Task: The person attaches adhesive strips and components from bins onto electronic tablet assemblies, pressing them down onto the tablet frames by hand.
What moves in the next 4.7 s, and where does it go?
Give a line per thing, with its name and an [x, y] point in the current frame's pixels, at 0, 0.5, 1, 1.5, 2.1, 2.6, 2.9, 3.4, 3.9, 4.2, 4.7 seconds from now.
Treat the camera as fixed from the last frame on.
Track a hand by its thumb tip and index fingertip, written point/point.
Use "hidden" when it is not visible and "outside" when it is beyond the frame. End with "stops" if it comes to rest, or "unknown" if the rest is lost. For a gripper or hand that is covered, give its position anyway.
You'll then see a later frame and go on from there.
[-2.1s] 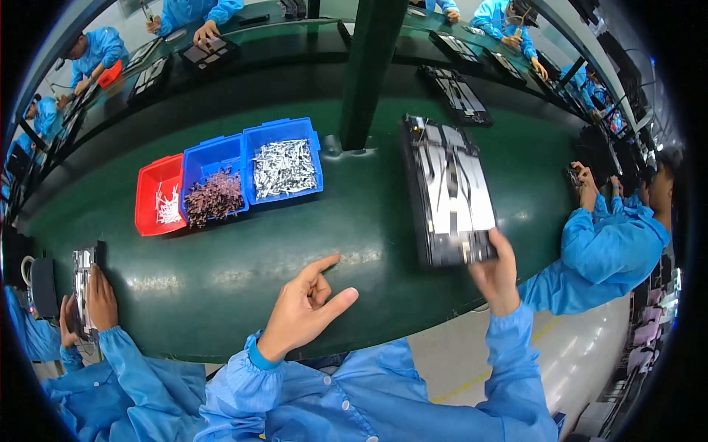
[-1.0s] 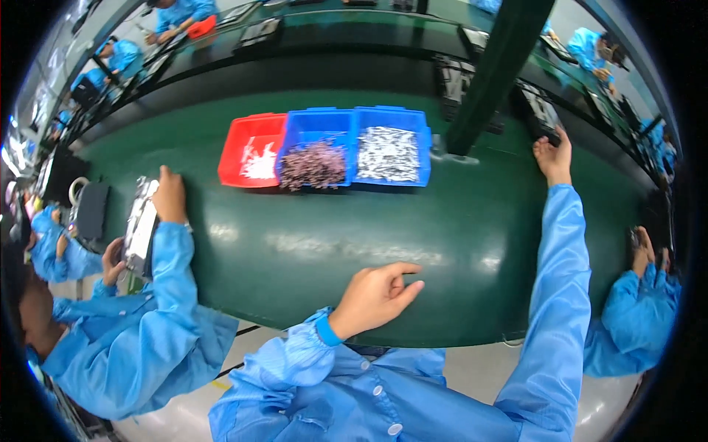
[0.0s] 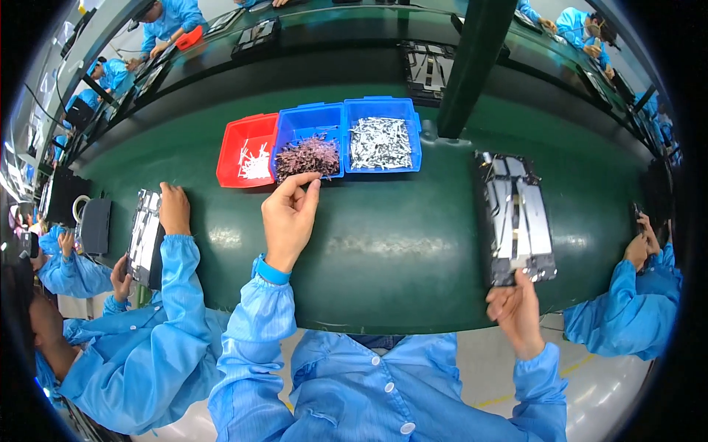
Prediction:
black tablet assembly with silver panel: [515, 217] [433, 276] [433, 277] [418, 293] stops
small dark adhesive component: [322, 177] [301, 169] [391, 251] [383, 268] [379, 280] [382, 266] [378, 266] [376, 268] [375, 268] [375, 270] hidden
left hand: [317, 185]/[316, 180] [298, 179]/[297, 170] [387, 259]/[387, 250] [376, 275]/[377, 263] [369, 285]/[370, 274] [366, 269]/[363, 255] [368, 266]/[365, 267] [369, 267]/[364, 269] [367, 268]/[363, 270] [368, 269]/[363, 268] [376, 265]/[368, 259]
right hand: [523, 267]/[501, 292] [419, 359]/[392, 377] [469, 230]/[477, 199] [453, 247]/[472, 211] [392, 290]/[393, 282] [393, 272]/[395, 267] [392, 272]/[391, 268] [392, 278]/[392, 270] [390, 279]/[392, 272] [393, 276]/[394, 271] [405, 262]/[413, 259]

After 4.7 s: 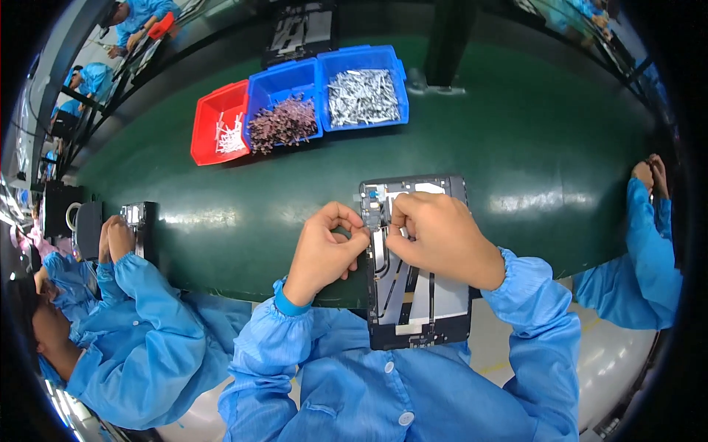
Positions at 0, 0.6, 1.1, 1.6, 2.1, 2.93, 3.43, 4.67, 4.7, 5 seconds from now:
black tablet assembly with silver panel: [417, 263] [417, 263] [417, 263] [417, 263] [417, 263] [417, 263] [417, 263] [387, 248] [377, 235] [322, 180]
thin silver strip: hidden hidden hidden hidden [367, 218] [369, 218] [373, 233] [454, 215] [458, 211] [451, 245]
white backing strip: hidden hidden hidden hidden hidden [371, 217] [336, 200] hidden hidden [410, 197]
left hand: [368, 233]/[359, 226] [367, 229]/[356, 232] [366, 229]/[356, 232] [353, 223]/[343, 217] [363, 226]/[361, 230] [354, 222]/[356, 214] [299, 190]/[306, 196] [388, 256]/[391, 244] [376, 253]/[378, 239] [349, 229]/[344, 230]
right hand: [399, 228]/[407, 223] [378, 105]/[376, 103] [374, 110]/[375, 108] [381, 139]/[383, 135] [378, 219]/[374, 214] [380, 229]/[383, 228] [387, 240]/[390, 234] [460, 216]/[462, 215] [465, 211]/[466, 210] [464, 244]/[465, 230]

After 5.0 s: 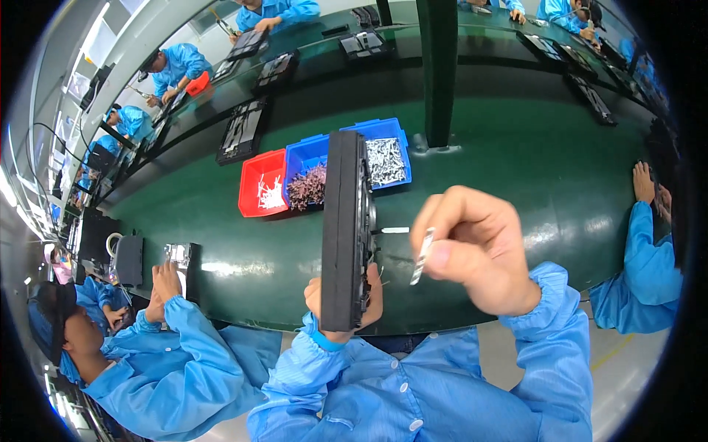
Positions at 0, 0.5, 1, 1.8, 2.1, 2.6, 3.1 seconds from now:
black tablet assembly with silver panel: [347, 230] [352, 239] [351, 241] [356, 245] [354, 243] [360, 243] [361, 242]
thin silver strip: [421, 256] [373, 282] [373, 285] [379, 292] stops
left hand: [369, 267]/[365, 267] [373, 274]/[365, 264] [374, 273]/[366, 262] [379, 279]/[368, 268] [377, 278]/[369, 268] [376, 277]/[371, 262] [375, 274]/[361, 248]
right hand: [429, 255]/[430, 247] [377, 283]/[384, 279] [375, 287]/[383, 283] [381, 293]/[390, 291] [385, 283]/[388, 282] [388, 274]/[390, 262] [384, 299]/[383, 255]

